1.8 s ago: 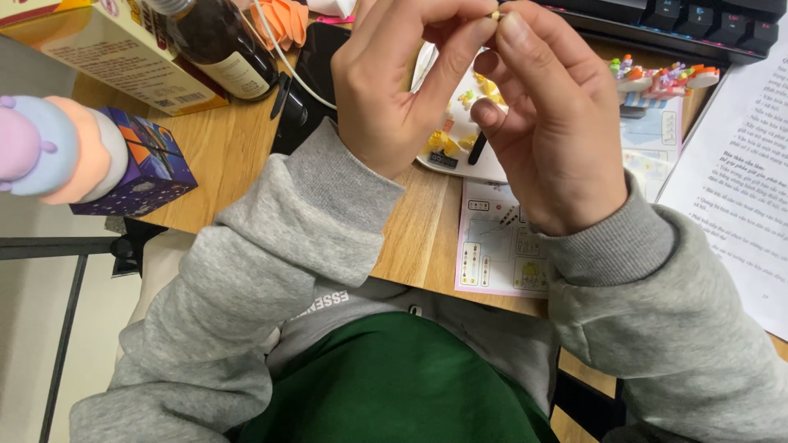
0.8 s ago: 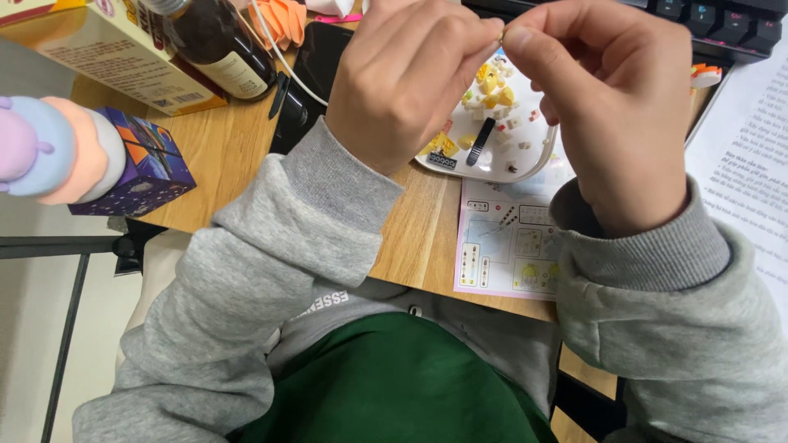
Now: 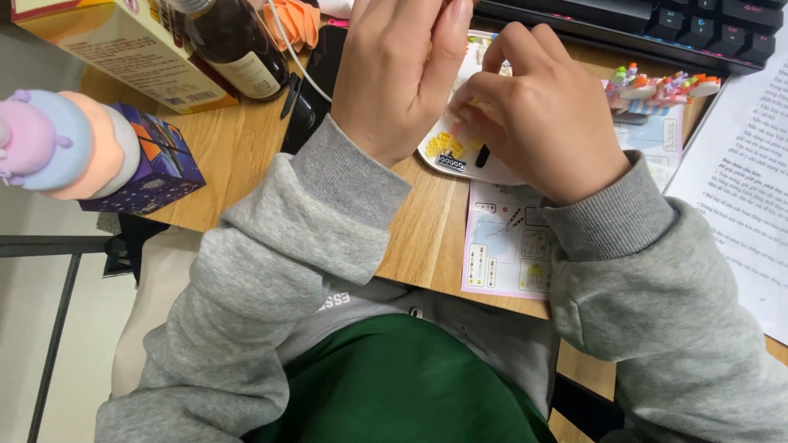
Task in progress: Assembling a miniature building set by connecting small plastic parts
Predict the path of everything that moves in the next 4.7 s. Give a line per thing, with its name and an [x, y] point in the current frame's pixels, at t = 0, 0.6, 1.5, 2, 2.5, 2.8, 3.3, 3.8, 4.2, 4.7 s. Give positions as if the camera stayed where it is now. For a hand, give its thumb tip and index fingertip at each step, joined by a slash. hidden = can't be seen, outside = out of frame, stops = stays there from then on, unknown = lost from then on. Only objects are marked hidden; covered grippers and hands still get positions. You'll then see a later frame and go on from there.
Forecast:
small cream and brown stacked brick assembly: hidden hidden [519, 44] [516, 66] [527, 44] [517, 49] [513, 40] [499, 18] [487, 10] [465, 1]
left hand: [456, 6]/[457, 23] [474, 23]/[479, 21] [510, 28]/[500, 40] [521, 45]/[500, 59] [514, 38]/[515, 42] [508, 40]/[507, 43] [503, 33]/[513, 32] [493, 20]/[483, 16] [478, 10]/[471, 10] [461, 10]/[455, 8]
right hand: [458, 109]/[471, 98] [502, 62]/[511, 68] [514, 45]/[549, 39] [505, 62]/[536, 58] [512, 47]/[535, 55] [518, 37]/[529, 55] [518, 36]/[519, 46] [536, 54]/[520, 37] [506, 86]/[501, 67] [467, 52]/[490, 64]

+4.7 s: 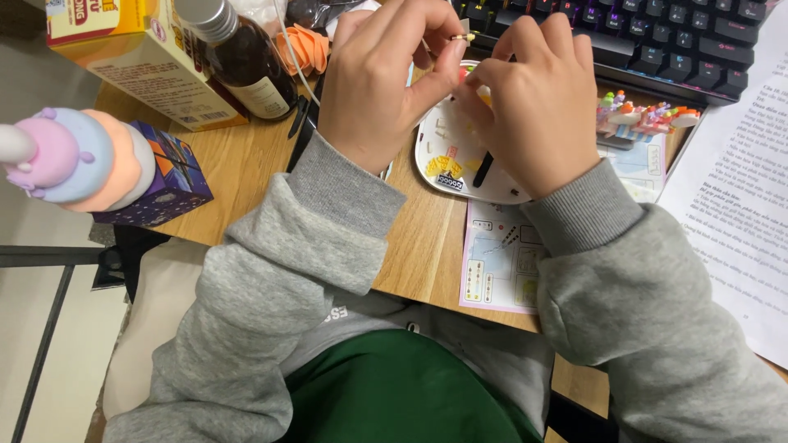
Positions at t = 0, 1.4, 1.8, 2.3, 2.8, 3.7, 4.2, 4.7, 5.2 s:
small cream and brown stacked brick assembly: [464, 37] [507, 59] [514, 63] [516, 73] [515, 74] hidden hidden hidden [510, 60]
left hand: [461, 44]/[456, 43] [498, 65]/[498, 66] [502, 73]/[501, 67] [508, 84]/[498, 84] [509, 83]/[498, 87] unknown
right hand: [465, 79]/[486, 90] [535, 61]/[547, 64] [538, 65]/[543, 70] [533, 71]/[539, 68] [534, 74]/[532, 73] [473, 304]/[471, 296] [478, 299]/[472, 286] [479, 304]/[473, 277] [571, 165]/[582, 106]

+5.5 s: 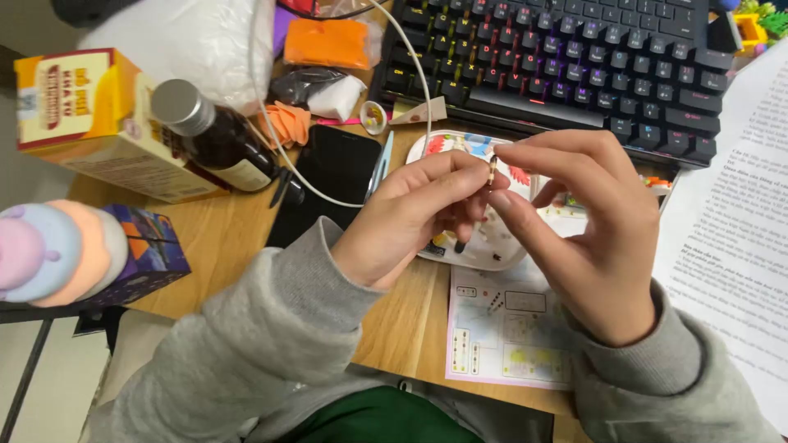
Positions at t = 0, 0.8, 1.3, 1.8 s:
right hand: [498, 190]/[506, 152] [519, 193]/[511, 184] [522, 190]/[514, 183] [525, 187]/[515, 166]

